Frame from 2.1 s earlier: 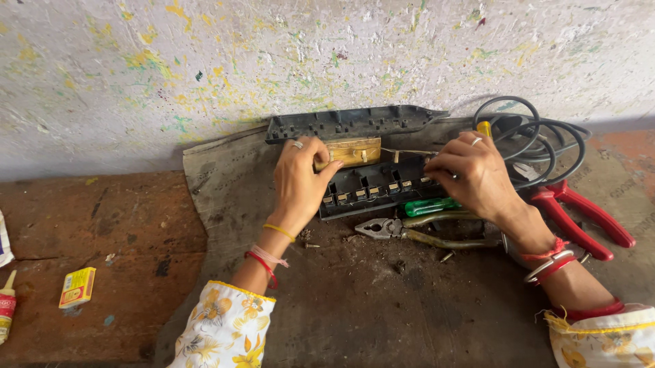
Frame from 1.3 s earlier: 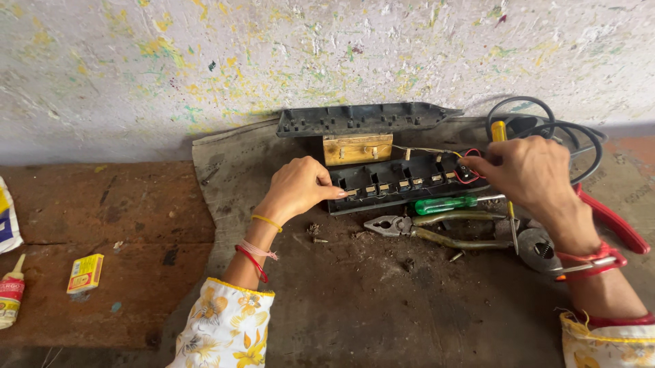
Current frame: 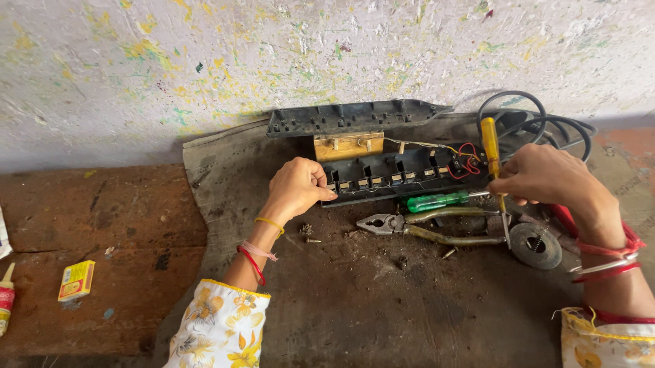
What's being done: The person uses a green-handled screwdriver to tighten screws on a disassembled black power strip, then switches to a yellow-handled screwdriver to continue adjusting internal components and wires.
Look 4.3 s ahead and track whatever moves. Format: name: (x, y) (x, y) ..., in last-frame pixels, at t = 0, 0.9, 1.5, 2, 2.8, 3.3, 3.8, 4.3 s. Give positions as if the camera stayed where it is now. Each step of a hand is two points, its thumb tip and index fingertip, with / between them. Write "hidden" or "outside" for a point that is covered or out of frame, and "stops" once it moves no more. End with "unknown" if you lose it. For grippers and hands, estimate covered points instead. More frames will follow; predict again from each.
yellow-handled screwdriver: (494, 169) (408, 216) (401, 246) (408, 249) (407, 234) (418, 250) (411, 251) (411, 253)
left hand: (333, 197)/(318, 192) (329, 185)/(324, 180) (326, 186)/(328, 177) (337, 181)/(330, 175) (339, 187)/(342, 186) (339, 187)/(341, 184) (342, 176)/(335, 184) (339, 169)/(336, 190)
right hand: (492, 189)/(515, 197) (371, 203)/(378, 198) (376, 234)/(371, 222) (377, 228)/(377, 222) (374, 221)/(376, 213) (382, 225)/(386, 222) (381, 229)/(385, 226) (381, 232)/(380, 227)

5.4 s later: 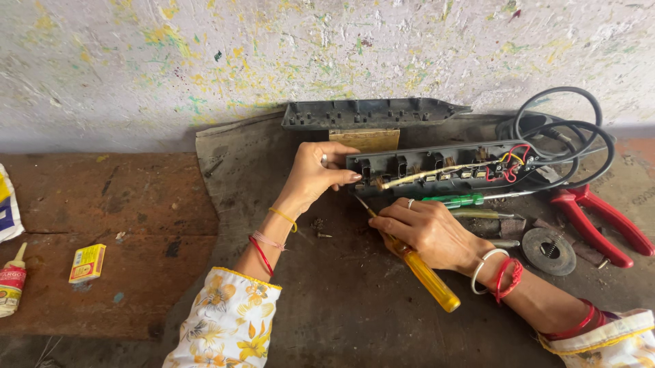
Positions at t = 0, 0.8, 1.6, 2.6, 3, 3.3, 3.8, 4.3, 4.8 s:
yellow-handled screwdriver: (412, 260) (487, 166) (373, 90) (384, 81) (399, 89) (429, 100) (421, 100) (420, 103) (413, 94)
black power strip body with wiring: (436, 169) (427, 162) (438, 161) (442, 158) (450, 159) (455, 159) stops
yellowish wire with brass contacts: (430, 173) (396, 215) stops
left hand: (358, 176)/(359, 154) (350, 176)/(357, 149) (346, 182)/(356, 147) stops
right hand: (392, 238)/(375, 221) (424, 183)/(415, 181) (356, 128)/(363, 138) (368, 117)/(369, 127) (382, 122)/(389, 126) (394, 129)/(396, 128) (392, 134)/(395, 130) (392, 132)/(395, 131) (391, 124)/(397, 127)

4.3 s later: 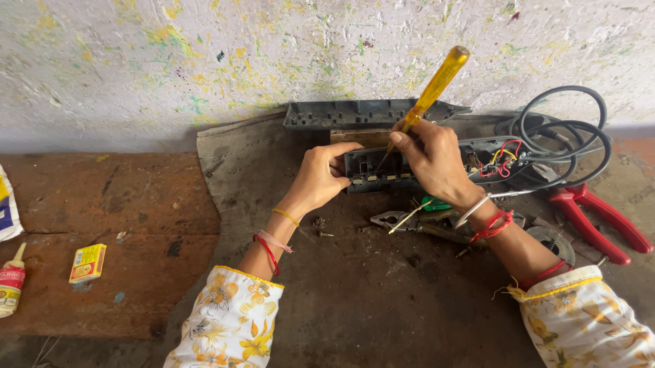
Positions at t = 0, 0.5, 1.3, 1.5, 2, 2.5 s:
yellow-handled screwdriver: (423, 104) (415, 96) (420, 95) (428, 93) (440, 145) (404, 215)
black power strip body with wiring: (457, 160) (460, 160) (457, 160) (459, 157) (428, 163) (428, 160)
right hand: (395, 134)/(398, 132) (393, 125)/(400, 128) (395, 127)/(399, 129) (399, 124)/(403, 125) (397, 159)/(400, 156) (387, 197)/(388, 186)

